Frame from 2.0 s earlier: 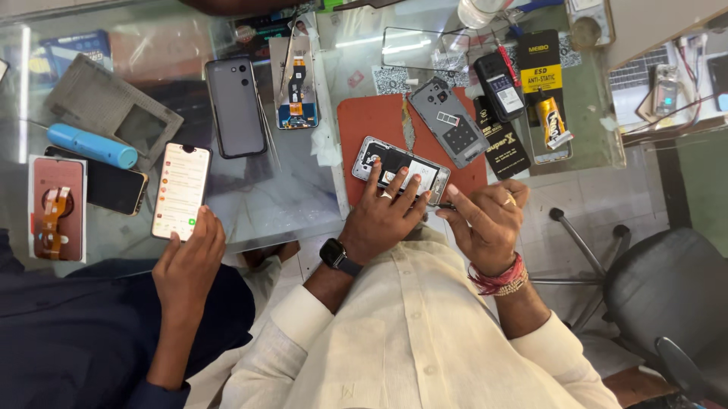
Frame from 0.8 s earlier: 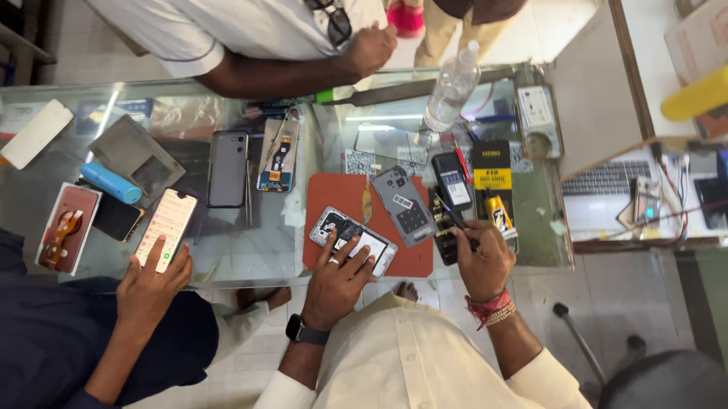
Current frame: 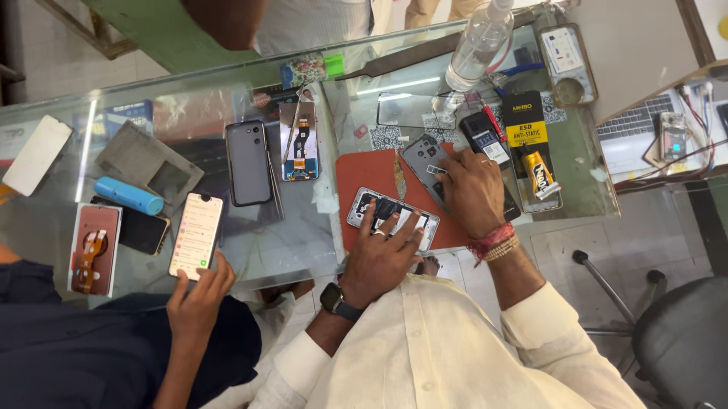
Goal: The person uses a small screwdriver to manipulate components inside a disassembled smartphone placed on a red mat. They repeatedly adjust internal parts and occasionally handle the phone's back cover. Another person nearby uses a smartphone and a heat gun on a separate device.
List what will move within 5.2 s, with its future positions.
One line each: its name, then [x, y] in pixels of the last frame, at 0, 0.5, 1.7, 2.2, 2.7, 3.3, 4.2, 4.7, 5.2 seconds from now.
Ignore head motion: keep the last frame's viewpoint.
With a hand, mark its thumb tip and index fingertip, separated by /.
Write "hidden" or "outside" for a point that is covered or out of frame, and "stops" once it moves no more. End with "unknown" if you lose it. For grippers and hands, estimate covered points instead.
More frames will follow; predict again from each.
gray phone back cover: [436, 174] [436, 174] [427, 168] [431, 180] [427, 184] [421, 183] [420, 191] [411, 178] [399, 165]
small white SIM tray: [436, 170] hidden [373, 181] stops
left hand: [421, 260]/[419, 233] [414, 267]/[417, 238] [447, 186]/[444, 173] [444, 193]/[441, 188] [447, 195]/[445, 188] [445, 193]/[440, 183] [437, 193]/[434, 189] [433, 181]/[428, 178] [430, 177]/[427, 169]
right hand: [440, 178]/[442, 165] [376, 177]/[379, 174] [461, 186]/[463, 171] [456, 194]/[447, 192] [457, 193]/[451, 196] [455, 189]/[450, 184] [448, 181]/[451, 182] [448, 191]/[446, 192] [451, 185]/[454, 174]

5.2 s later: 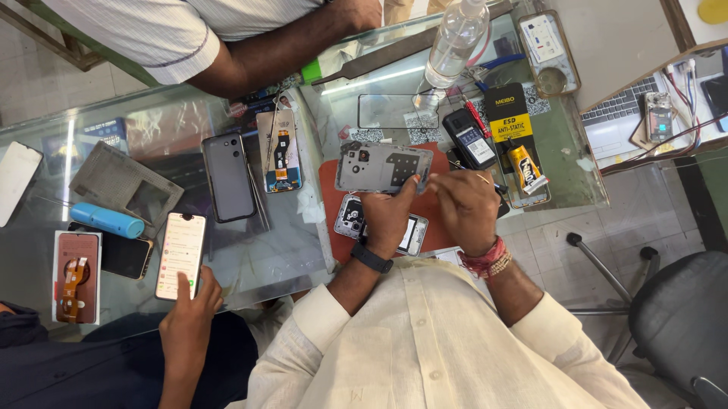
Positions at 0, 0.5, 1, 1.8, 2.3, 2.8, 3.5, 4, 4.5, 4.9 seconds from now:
gray phone back cover: [383, 169] [380, 173] [387, 157] [389, 160] [392, 167] [403, 162] [390, 159] [404, 169] [395, 170] [391, 167]
left hand: [416, 179]/[412, 172] [410, 189]/[392, 195] [415, 188]/[412, 182] [415, 191]/[411, 191] [417, 194]/[413, 189] [418, 195]/[416, 186] [407, 194]/[404, 186] [413, 203]/[398, 207] [420, 203]/[416, 199] [416, 199]/[412, 194]
right hand: [436, 187]/[439, 176] [429, 201]/[431, 194] [431, 192]/[441, 186] [458, 194]/[453, 208] [441, 207]/[447, 196] [442, 215]/[450, 202] [425, 213]/[433, 205] [433, 219]/[434, 214] [431, 207]/[439, 205] [433, 207]/[431, 199]

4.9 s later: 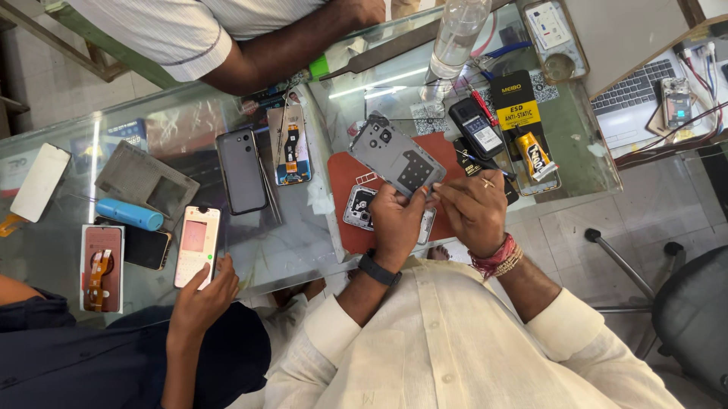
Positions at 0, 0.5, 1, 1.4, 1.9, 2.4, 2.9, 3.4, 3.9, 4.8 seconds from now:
gray phone back cover: [397, 157] [401, 152] [399, 151] [387, 153] [402, 146] [410, 148] [404, 149] [387, 150] [399, 149] [421, 157]
left hand: [423, 188]/[419, 183] [425, 188]/[421, 183] [430, 185]/[424, 179] [417, 182]/[412, 176] [423, 184]/[420, 176] [425, 188]/[425, 176] [429, 188]/[424, 181] [417, 180]/[413, 174] [425, 182]/[422, 176] [435, 193]/[437, 188]
right hand: [439, 194]/[437, 186] [432, 194]/[438, 183] [443, 182]/[446, 179] [504, 153]/[497, 158] [449, 194]/[450, 183] [442, 198]/[435, 186] [437, 183]/[441, 177] [503, 154]/[504, 153] [443, 182]/[444, 175] [516, 164]/[515, 178]

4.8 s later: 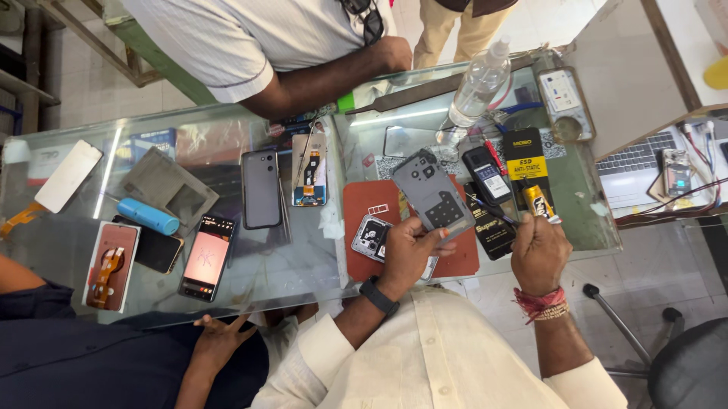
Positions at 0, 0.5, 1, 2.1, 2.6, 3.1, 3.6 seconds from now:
gray phone back cover: [432, 195] [458, 209] [471, 205] [486, 210] [485, 214] [486, 215] [474, 223]
left hand: [443, 231]/[444, 227] [446, 246]/[458, 235] [445, 244]/[448, 241] [442, 238]/[445, 239] [458, 247]/[459, 244] [448, 249]/[441, 253] [451, 229]/[453, 228]
right hand: [522, 214]/[520, 226] [464, 234]/[466, 225] [472, 232]/[474, 222] [468, 243]/[473, 233] [468, 247]/[473, 237] [468, 249]/[471, 242] [464, 257]/[465, 244]

